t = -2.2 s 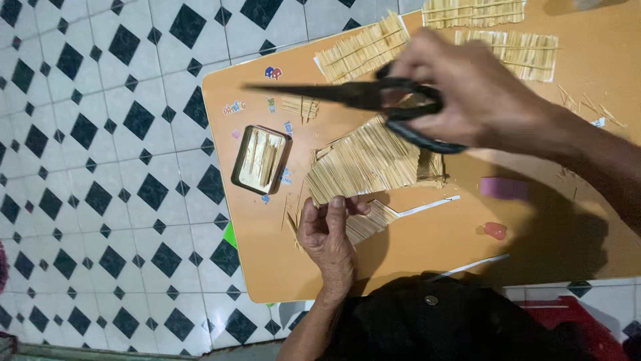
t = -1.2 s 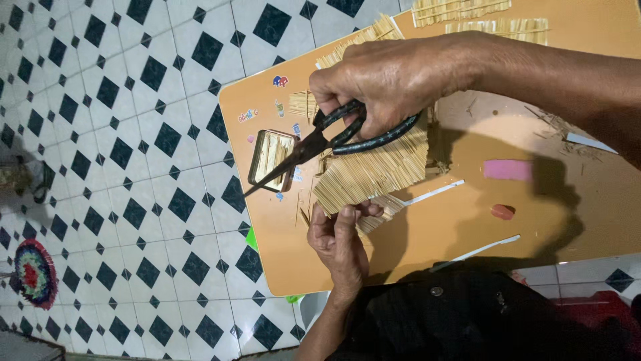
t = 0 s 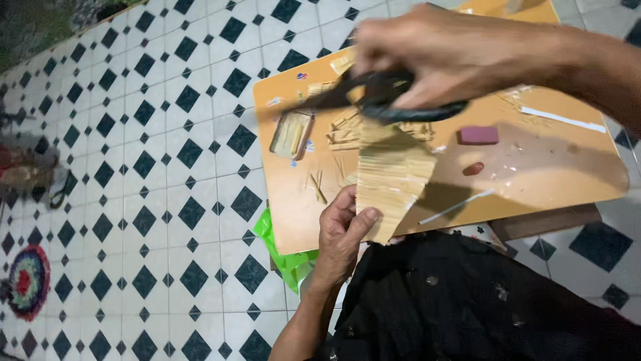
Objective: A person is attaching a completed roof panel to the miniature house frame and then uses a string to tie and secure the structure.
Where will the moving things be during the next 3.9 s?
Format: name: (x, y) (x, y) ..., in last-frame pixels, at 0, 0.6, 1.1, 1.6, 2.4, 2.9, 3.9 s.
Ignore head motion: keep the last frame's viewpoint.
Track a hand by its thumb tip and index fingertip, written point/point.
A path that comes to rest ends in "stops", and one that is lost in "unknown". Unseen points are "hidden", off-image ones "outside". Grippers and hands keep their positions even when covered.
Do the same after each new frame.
large black scissors: (351, 94) (346, 103) (324, 113) (410, 178) (386, 217) (382, 221) (376, 223)
large kite-shaped bamboo stick roof panel: (391, 170) (358, 172) (338, 176) (273, 167) (268, 166) (268, 171) (264, 176)
left hand: (375, 211)/(376, 190) (353, 213)/(348, 204) (345, 190)/(347, 168) (282, 175)/(286, 208) (281, 180)/(287, 178) (285, 182)/(288, 178) (286, 187)/(293, 191)
right hand: (384, 112)/(371, 87) (359, 144)/(363, 107) (336, 151)/(342, 118) (414, 165)/(397, 176) (370, 247)/(378, 221) (365, 251)/(375, 220) (363, 251)/(375, 224)

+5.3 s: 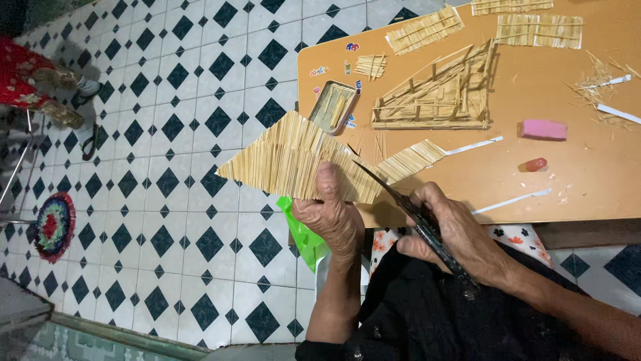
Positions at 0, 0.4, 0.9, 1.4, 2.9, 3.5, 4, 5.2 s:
large black scissors: (413, 214) (410, 216) (412, 216) (412, 216) (411, 219) (416, 209) (422, 208) (432, 204)
large kite-shaped bamboo stick roof panel: (298, 158) (294, 162) (296, 162) (298, 161) (295, 166) (305, 156) (311, 154) (334, 144)
left hand: (329, 154)/(315, 154) (333, 160)/(311, 159) (343, 158)/(316, 155) (343, 156)/(313, 153) (338, 155)/(310, 159) (357, 148)/(325, 149) (366, 142)/(333, 146) (374, 146)/(343, 139)
right hand: (395, 243)/(412, 210) (395, 242)/(415, 215) (397, 242)/(417, 215) (396, 245)/(417, 216) (401, 235)/(418, 223) (400, 236)/(428, 215) (412, 221)/(435, 213) (415, 233)/(439, 208)

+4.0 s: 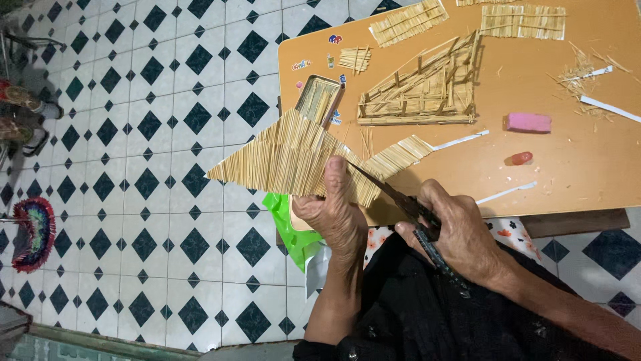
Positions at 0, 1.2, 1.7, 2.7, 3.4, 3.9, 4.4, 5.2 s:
large black scissors: (411, 209) (421, 204) (430, 200) (411, 238) (465, 174) (453, 158) (448, 161) (442, 171)
large kite-shaped bamboo stick roof panel: (294, 157) (318, 146) (324, 138) (327, 192) (389, 96) (388, 92) (380, 99) (383, 93)
left hand: (352, 143)/(317, 148) (360, 147)/(327, 140) (399, 174)/(348, 141) (372, 205)/(336, 185) (443, 125)/(397, 101) (438, 113)/(402, 99) (415, 127)/(398, 126) (420, 126)/(411, 137)
right hand: (401, 223)/(424, 214) (404, 235)/(428, 207) (412, 226)/(437, 200) (395, 254)/(418, 242) (445, 182)/(460, 184) (438, 169)/(451, 178) (433, 169)/(448, 177) (424, 177)/(444, 180)

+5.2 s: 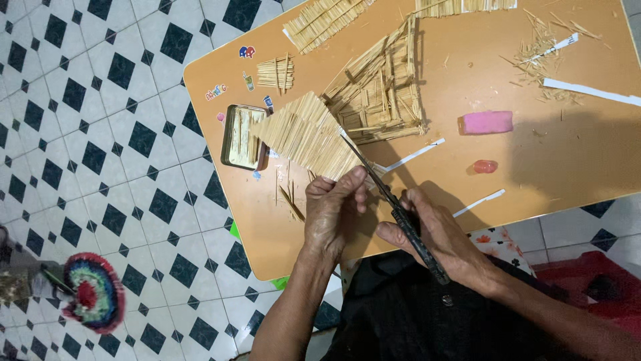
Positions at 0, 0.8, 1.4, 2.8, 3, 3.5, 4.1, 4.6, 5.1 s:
large black scissors: (399, 211) (394, 217) (391, 216) (396, 224) (396, 225) (394, 224) (394, 224) (392, 220) (391, 218)
large kite-shaped bamboo stick roof panel: (311, 135) (309, 141) (306, 143) (308, 150) (309, 150) (309, 152) (313, 155) stops
left hand: (363, 168)/(355, 182) (365, 174)/(360, 189) (362, 178)/(360, 193) (360, 178)/(356, 196) (362, 179)/(358, 194) (364, 182)/(358, 199) (371, 187)/(368, 204) (366, 186)/(364, 206) (354, 167)/(345, 180)
right hand: (378, 226)/(403, 217) (370, 227)/(395, 221) (369, 224)/(395, 226) (372, 243)/(390, 207) (374, 244)/(388, 207) (371, 244)/(383, 206) (370, 231)/(378, 215) (375, 226)/(380, 220) (373, 229)/(376, 220)

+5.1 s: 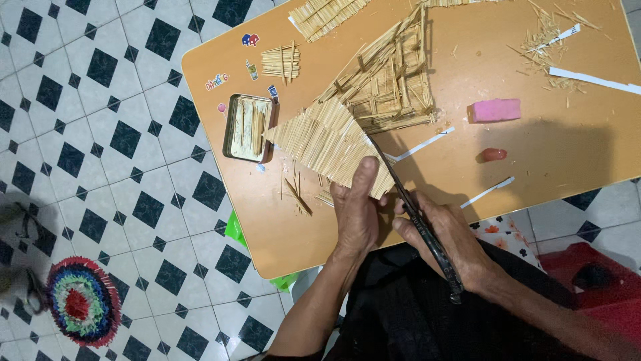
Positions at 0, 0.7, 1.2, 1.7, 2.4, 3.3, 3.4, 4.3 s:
large kite-shaped bamboo stick roof panel: (330, 143) (330, 148) (331, 151) (336, 150) stops
left hand: (376, 152)/(359, 168) (386, 151)/(346, 172) (385, 156)/(348, 175) (368, 165)/(339, 180) (391, 160)/(346, 180) (384, 162)/(349, 167) (378, 169)/(365, 158) (387, 156)/(355, 161)
right hand: (392, 217)/(393, 208) (386, 226)/(394, 204) (394, 210)/(391, 212) (395, 217)/(396, 214) (389, 233)/(397, 206) (395, 215)/(393, 218) stops

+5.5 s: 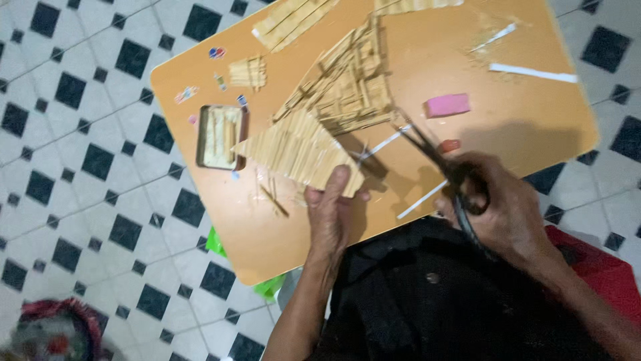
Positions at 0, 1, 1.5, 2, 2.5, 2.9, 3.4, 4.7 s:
large black scissors: (451, 172) (496, 70) stops
large kite-shaped bamboo stick roof panel: (301, 150) (299, 157) (297, 157) (300, 158) (297, 151) (305, 98) (281, 69) (317, 48)
left hand: (346, 169)/(321, 197) (333, 177)/(335, 186) (338, 180)/(340, 204) (342, 187)/(352, 196) (291, 178)/(296, 166) (268, 110)/(267, 123) (283, 88)/(261, 103) (304, 37)/(306, 5)
right hand: (444, 203)/(465, 160) (506, 100)/(515, 69) (381, 147)/(373, 141) (331, 161)/(340, 171) (330, 156)/(345, 166) (346, 94)/(365, 104) (331, 75)/(347, 87) (343, 35)/(369, 47)

